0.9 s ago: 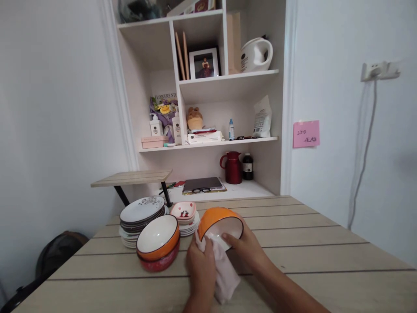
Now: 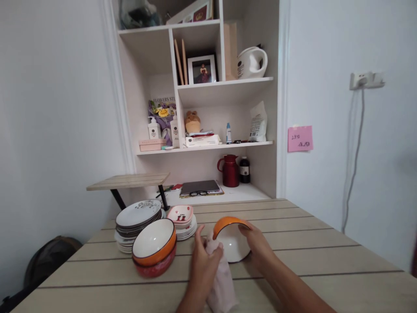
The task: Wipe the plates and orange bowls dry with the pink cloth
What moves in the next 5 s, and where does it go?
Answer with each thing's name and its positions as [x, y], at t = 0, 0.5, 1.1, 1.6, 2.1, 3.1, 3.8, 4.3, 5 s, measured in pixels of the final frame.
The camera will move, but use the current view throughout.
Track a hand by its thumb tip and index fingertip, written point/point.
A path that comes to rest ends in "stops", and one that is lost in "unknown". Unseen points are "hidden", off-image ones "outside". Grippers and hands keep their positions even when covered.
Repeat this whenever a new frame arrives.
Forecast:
orange bowl with white interior: [232, 239] [235, 238] [235, 238] [227, 249] [235, 234] [215, 244] [215, 239] [212, 237] [217, 238]
pale pink cloth: [220, 276] [224, 272] [225, 276] [211, 267] [218, 243] [200, 256] [196, 243] [214, 269] [202, 245]
left hand: [218, 245]/[205, 228] [222, 248]/[206, 224] [217, 245]/[215, 246] [200, 233]/[203, 237] [215, 245]/[209, 227] [199, 242]/[198, 229] [200, 244]/[196, 229] [207, 236]/[203, 229] [202, 252]/[200, 231]
right hand: [239, 227]/[234, 222] [241, 225]/[235, 219] [241, 225]/[236, 219] [234, 231]/[227, 223] [245, 229]/[239, 213] [228, 240]/[218, 223] [231, 248]/[216, 223] [228, 248]/[219, 220] [233, 246]/[219, 215]

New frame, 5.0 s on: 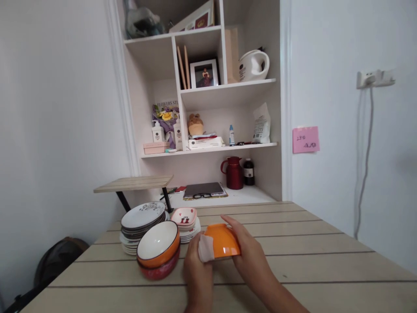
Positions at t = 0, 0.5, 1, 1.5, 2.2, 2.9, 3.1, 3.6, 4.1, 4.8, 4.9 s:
pale pink cloth: [206, 249] [202, 250] [202, 250] [201, 250] [203, 252] [218, 276] [211, 265] [209, 250] stops
right hand: [238, 250]/[222, 218] [236, 249]/[221, 224] [230, 244]/[222, 221] [233, 238]/[231, 213] [236, 244]/[223, 224] [233, 240]/[224, 221] [238, 242]/[226, 216] [242, 249]/[223, 224] [233, 245]/[223, 223] [243, 249]/[225, 220] [244, 253]/[222, 225]

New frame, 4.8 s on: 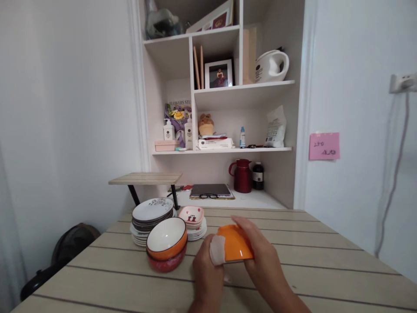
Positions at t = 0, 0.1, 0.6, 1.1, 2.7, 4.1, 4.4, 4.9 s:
orange bowl with white interior: [234, 243] [233, 243] [232, 243] [228, 241] stops
pale pink cloth: [218, 250] [218, 249] [211, 252] [228, 279] hidden [211, 245] [210, 258] [218, 274]
left hand: [216, 259]/[216, 235] [216, 259]/[217, 235] [223, 247]/[216, 234] [214, 239]/[214, 235] unknown
right hand: [251, 252]/[234, 221] [252, 256]/[230, 226] [247, 252]/[231, 226] [238, 240]/[234, 222] [237, 241]/[231, 224] [243, 248]/[231, 225] [240, 245]/[231, 225] [234, 236]/[230, 222]

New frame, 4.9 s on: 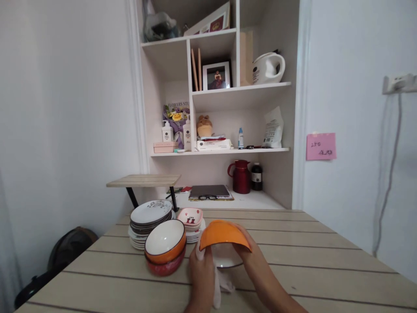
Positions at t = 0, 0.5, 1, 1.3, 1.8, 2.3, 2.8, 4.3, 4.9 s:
orange bowl with white interior: [225, 242] [232, 242] [226, 243] [233, 245] [232, 245] [226, 244] [232, 246] [224, 240] [233, 243]
pale pink cloth: [218, 277] [211, 249] [208, 247] [217, 251] [219, 275] [221, 280] [218, 251] [221, 280] [217, 251]
left hand: [211, 243]/[208, 236] [210, 255]/[210, 237] [206, 257]/[207, 237] [212, 259]/[215, 241] [218, 248]/[213, 236] [213, 240]/[213, 238] [214, 260]/[216, 239] [212, 243]/[211, 238] [216, 259]/[215, 238]
right hand: [233, 238]/[228, 224] [250, 248]/[235, 220] [240, 251]/[229, 225] [247, 250]/[231, 223] [243, 249]/[232, 227] [236, 238]/[230, 225] [248, 253]/[229, 228] [233, 239]/[230, 225] [248, 248]/[233, 226]

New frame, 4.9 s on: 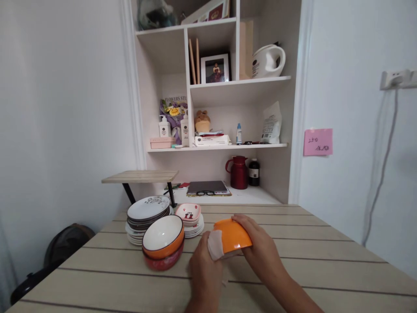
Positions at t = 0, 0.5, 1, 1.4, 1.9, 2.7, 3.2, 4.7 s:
orange bowl with white interior: [231, 237] [231, 240] [225, 238] [223, 232] [230, 235] [222, 235] [225, 234] [225, 239]
pale pink cloth: [215, 245] [212, 248] [221, 275] [211, 257] [217, 243] [219, 272] [207, 242] [221, 273]
left hand: [214, 253]/[213, 233] [219, 248]/[214, 233] [213, 235]/[211, 232] [209, 240]/[206, 229] [214, 251]/[214, 234] [209, 236]/[207, 235] [208, 245]/[206, 229] [211, 236]/[208, 230]
right hand: [246, 241]/[231, 220] [245, 246]/[230, 223] [238, 240]/[232, 221] [236, 236]/[230, 217] [248, 240]/[233, 220] [232, 236]/[226, 221] [238, 240]/[229, 215] [234, 234]/[230, 220]

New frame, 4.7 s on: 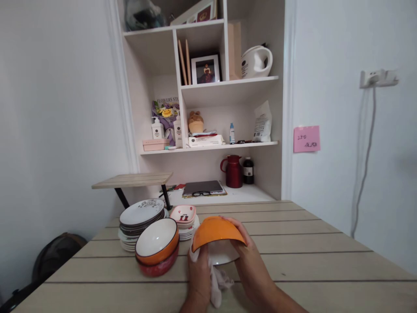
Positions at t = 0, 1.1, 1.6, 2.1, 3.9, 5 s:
pale pink cloth: [216, 275] [213, 244] [212, 272] [216, 271] [219, 274] [209, 248]
left hand: [205, 238]/[203, 232] [209, 252]/[210, 236] [210, 241]/[204, 233] [206, 238]/[203, 236] [212, 246]/[207, 245] [207, 253]/[207, 239]
right hand: [228, 234]/[224, 220] [238, 242]/[224, 224] [230, 240]/[224, 221] [227, 232]/[222, 219] [230, 229]/[224, 216] [238, 241]/[224, 221]

